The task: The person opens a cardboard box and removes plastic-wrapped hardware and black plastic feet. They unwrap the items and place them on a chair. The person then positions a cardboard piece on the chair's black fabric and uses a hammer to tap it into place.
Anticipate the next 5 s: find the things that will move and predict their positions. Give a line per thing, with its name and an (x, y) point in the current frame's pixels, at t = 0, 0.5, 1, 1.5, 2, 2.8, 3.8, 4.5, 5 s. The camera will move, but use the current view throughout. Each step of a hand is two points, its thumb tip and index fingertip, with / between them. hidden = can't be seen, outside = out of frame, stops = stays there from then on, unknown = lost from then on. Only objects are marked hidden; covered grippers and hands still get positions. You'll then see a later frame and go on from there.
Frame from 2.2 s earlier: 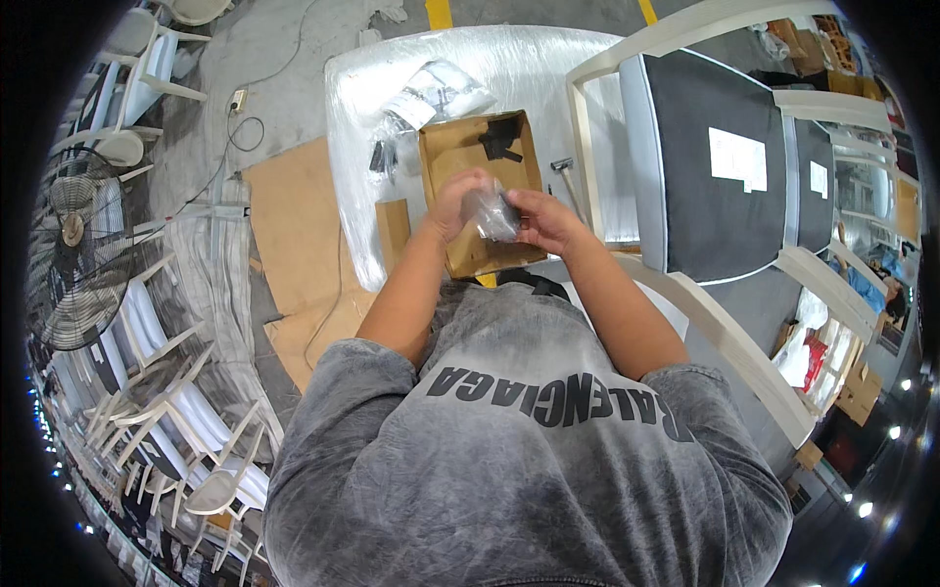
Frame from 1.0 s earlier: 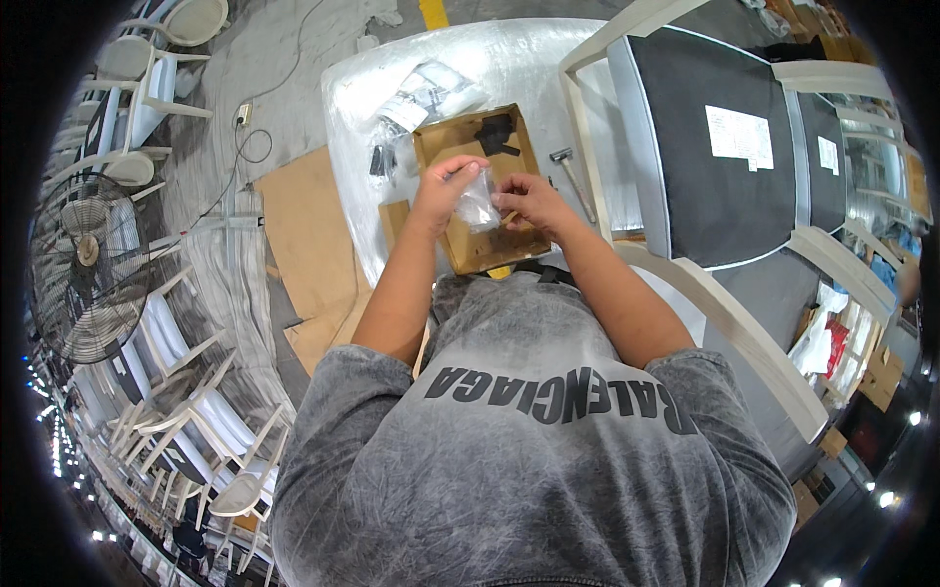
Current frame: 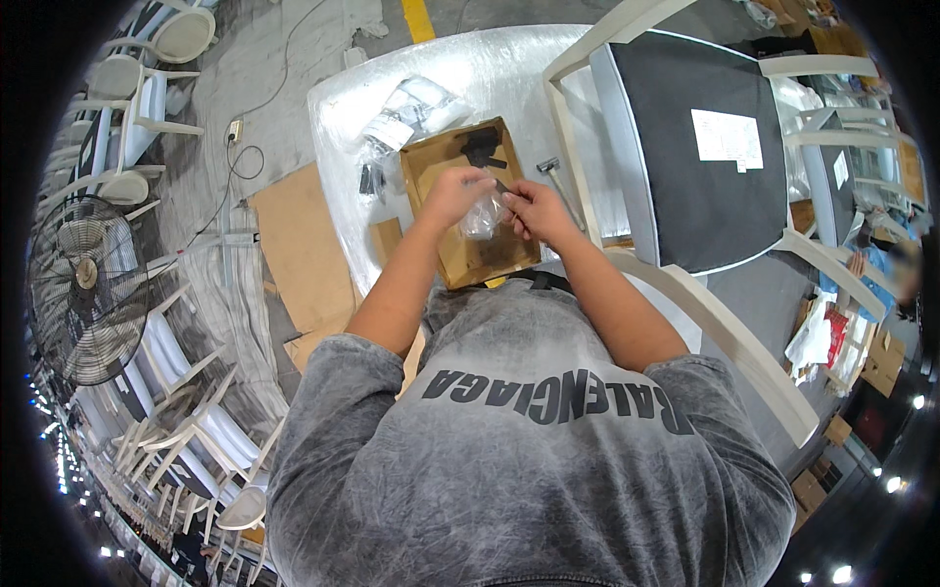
small clear plastic bag: (483, 213) (497, 208) (488, 184) (464, 197) (480, 201) (483, 196) (462, 185) (475, 194) (491, 178)
left hand: (493, 181)/(491, 181) (498, 175)/(496, 175) (485, 157)/(486, 158) (453, 163)/(458, 170) (484, 162)/(488, 170) (491, 177)/(493, 172) (447, 153)/(453, 154) (472, 165)/(473, 165) (481, 163)/(480, 160)
right hand: (503, 193)/(505, 205) (496, 176)/(502, 194) (495, 165)/(501, 180) (481, 194)/(488, 197) (500, 186)/(501, 177) (476, 187)/(483, 204) (493, 168)/(499, 175) (495, 182)/(504, 181) (481, 178)/(488, 192)

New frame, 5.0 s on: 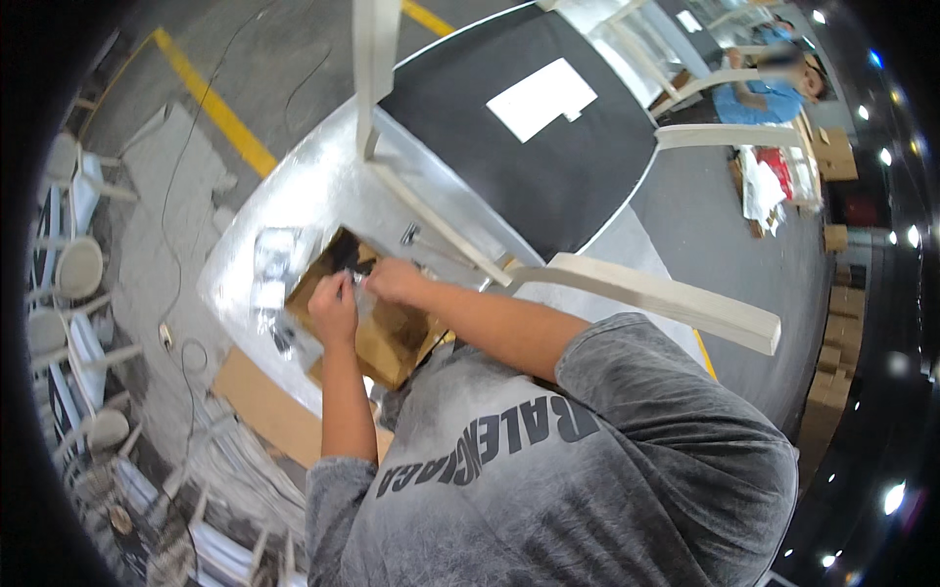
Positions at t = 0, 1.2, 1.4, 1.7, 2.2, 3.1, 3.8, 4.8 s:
small clear plastic bag: (360, 286) (339, 290) (346, 290) (341, 305) (341, 301) hidden (349, 293) (373, 296)
left hand: (341, 284)/(340, 281) (329, 259)/(333, 260) (327, 263)/(334, 261) (305, 280)/(341, 271) (334, 295)/(316, 267) (367, 277)/(365, 274) (329, 277)/(336, 273) (369, 311)/(348, 278)
right hand: (353, 291)/(368, 296) (341, 276)/(348, 273) (342, 270)/(347, 268) (340, 293)/(345, 289) (361, 279)/(362, 258) (367, 281)/(384, 289) (356, 265)/(364, 266) (389, 275)/(382, 271)

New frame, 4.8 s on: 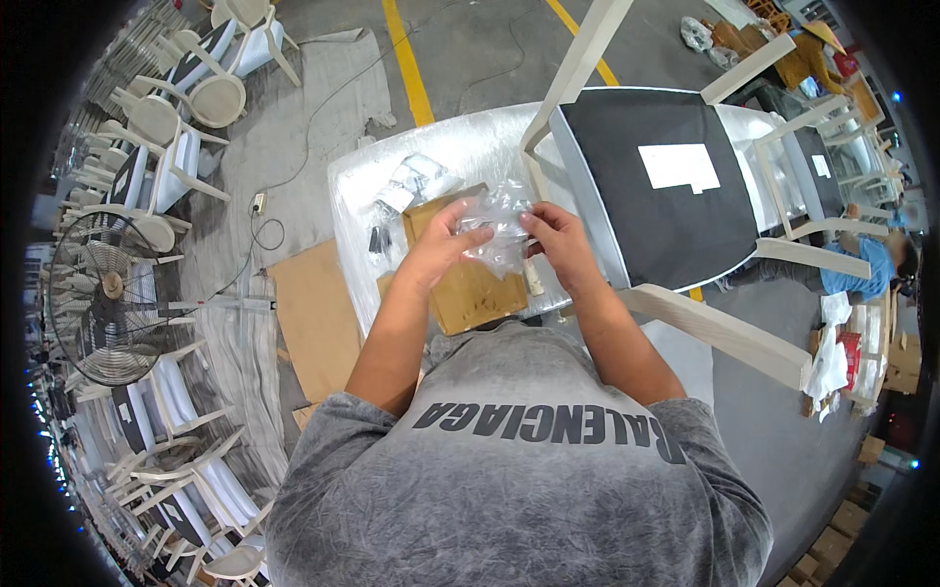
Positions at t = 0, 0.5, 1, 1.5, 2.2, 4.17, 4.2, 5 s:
small clear plastic bag: (496, 227) (494, 255) (485, 267) (506, 255) (503, 252) (482, 333) (477, 332) (455, 328)
left hand: (488, 233)/(484, 207) (499, 237)/(495, 220) (491, 238)/(488, 218) (491, 232)/(492, 219) (501, 247)/(489, 190) (482, 315)/(477, 312) (476, 314)/(471, 312) (450, 309)/(445, 307)
right hand: (520, 217)/(514, 216) (522, 245)/(535, 211) (528, 259)/(536, 248) (524, 283)/(520, 274) (542, 246)/(547, 239) (510, 280)/(515, 283) (508, 281)/(513, 285) (493, 293)/(501, 289)

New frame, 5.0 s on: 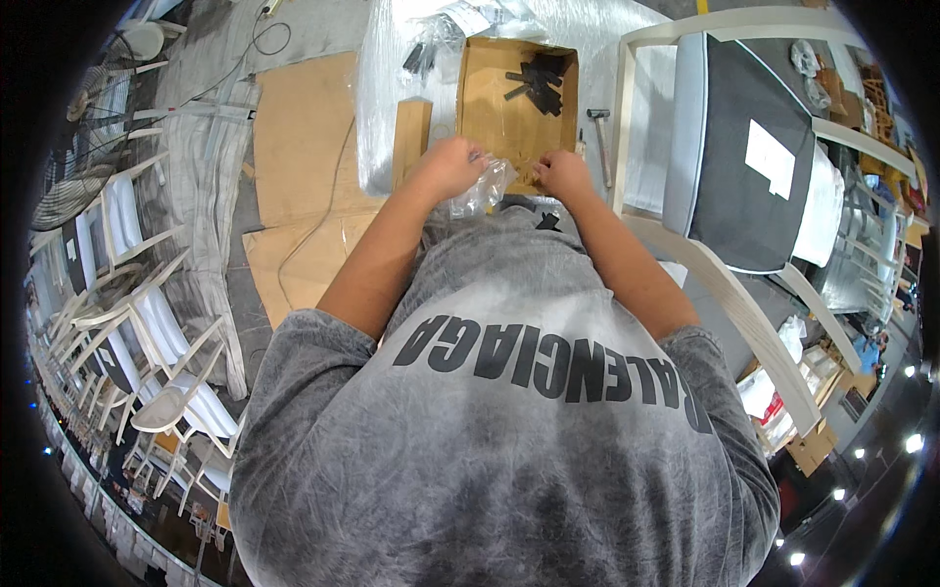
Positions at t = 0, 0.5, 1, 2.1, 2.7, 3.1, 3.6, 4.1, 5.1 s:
small clear plastic bag: (482, 188) (488, 183) (483, 183) (513, 186) (526, 166) (557, 170) (559, 184) (542, 191) (517, 185)
left hand: (486, 164)/(478, 159) (491, 158)/(483, 157) (488, 160)/(482, 158) (538, 164)/(535, 157) (549, 123)/(556, 120) (592, 142)/(598, 126) (585, 177)/(575, 165) (567, 184)/(558, 172) (532, 168)/(522, 167)
right hand: (533, 165)/(541, 165) (540, 166)/(544, 164) (540, 166)/(546, 166) (544, 164)/(544, 165) (607, 176)/(604, 176) (595, 183)/(597, 180) (610, 190)/(608, 187) (590, 192)/(592, 182) (542, 163)/(550, 164)

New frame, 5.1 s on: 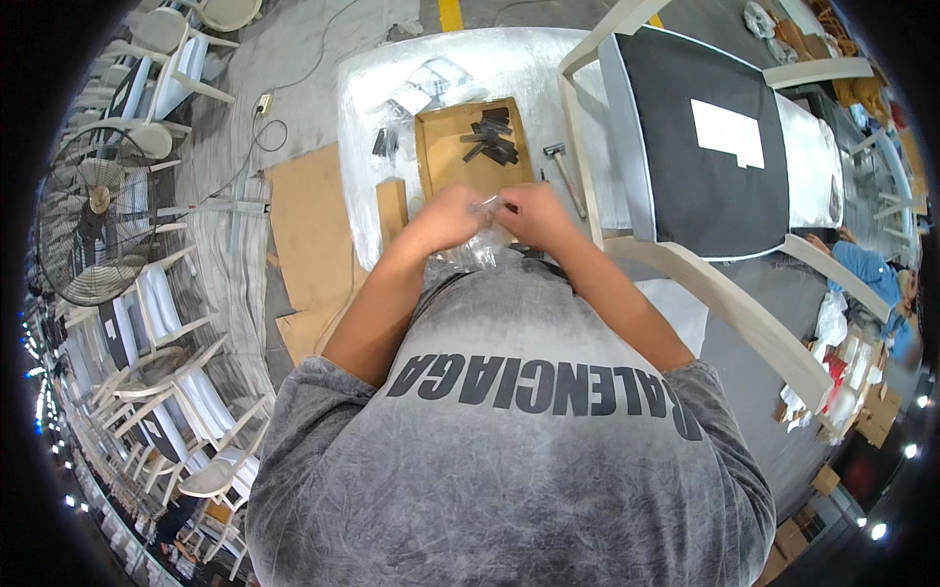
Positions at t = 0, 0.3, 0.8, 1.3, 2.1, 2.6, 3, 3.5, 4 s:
small clear plastic bag: (479, 238) (473, 244) (483, 248) (503, 247) (456, 229) (462, 232) (476, 237) (481, 223) (497, 227)
left hand: (487, 220)/(481, 221) (481, 221)/(472, 223) (492, 225)/(479, 230) (513, 235)/(500, 237) (456, 212)/(451, 218) (464, 215)/(458, 219) (477, 222)/(470, 222) (478, 216)/(484, 214) (496, 220)/(486, 225)
right hand: (495, 213)/(505, 211) (481, 211)/(490, 211) (490, 211)/(495, 213) (515, 205)/(523, 205) (506, 220)/(515, 217) (509, 217)/(520, 217) (515, 214)/(523, 217) (530, 208)/(525, 212) (535, 182)/(534, 203)

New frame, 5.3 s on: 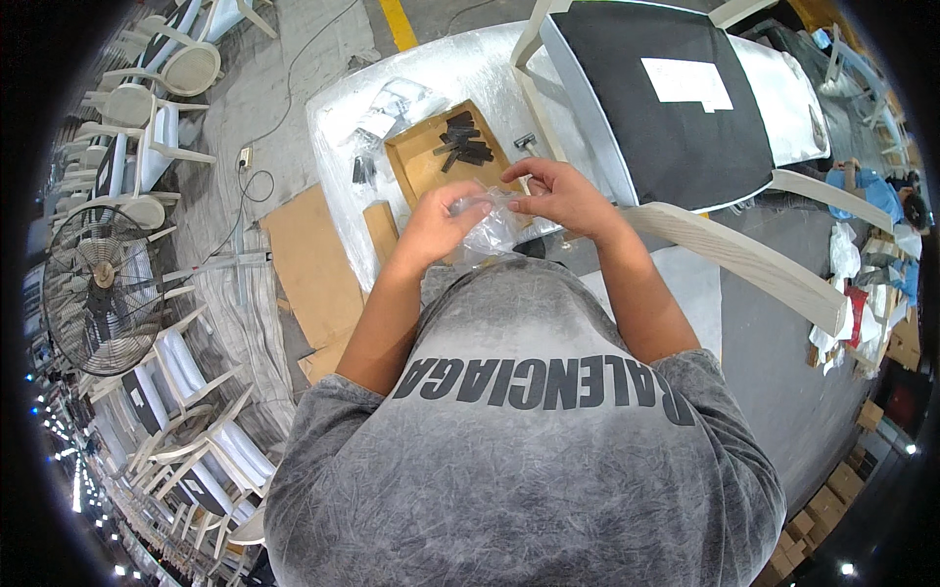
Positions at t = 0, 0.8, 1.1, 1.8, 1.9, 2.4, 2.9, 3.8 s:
small clear plastic bag: (488, 226) (484, 229) (492, 227) (428, 235) (434, 237) (435, 235) (443, 233) (451, 228)
left hand: (488, 208)/(487, 202) (487, 203)/(480, 205) (483, 204)/(478, 207) (415, 217)/(415, 220) (419, 219)/(418, 220) (423, 218)/(422, 220) (432, 215)/(431, 219) (441, 210)/(442, 209)
right hand: (515, 207)/(511, 192) (507, 196)/(511, 193) (489, 190)/(499, 188) (479, 204)/(482, 203) (481, 208)/(487, 207) (493, 214)/(500, 210) (499, 211)/(502, 209) (504, 177)/(515, 191)

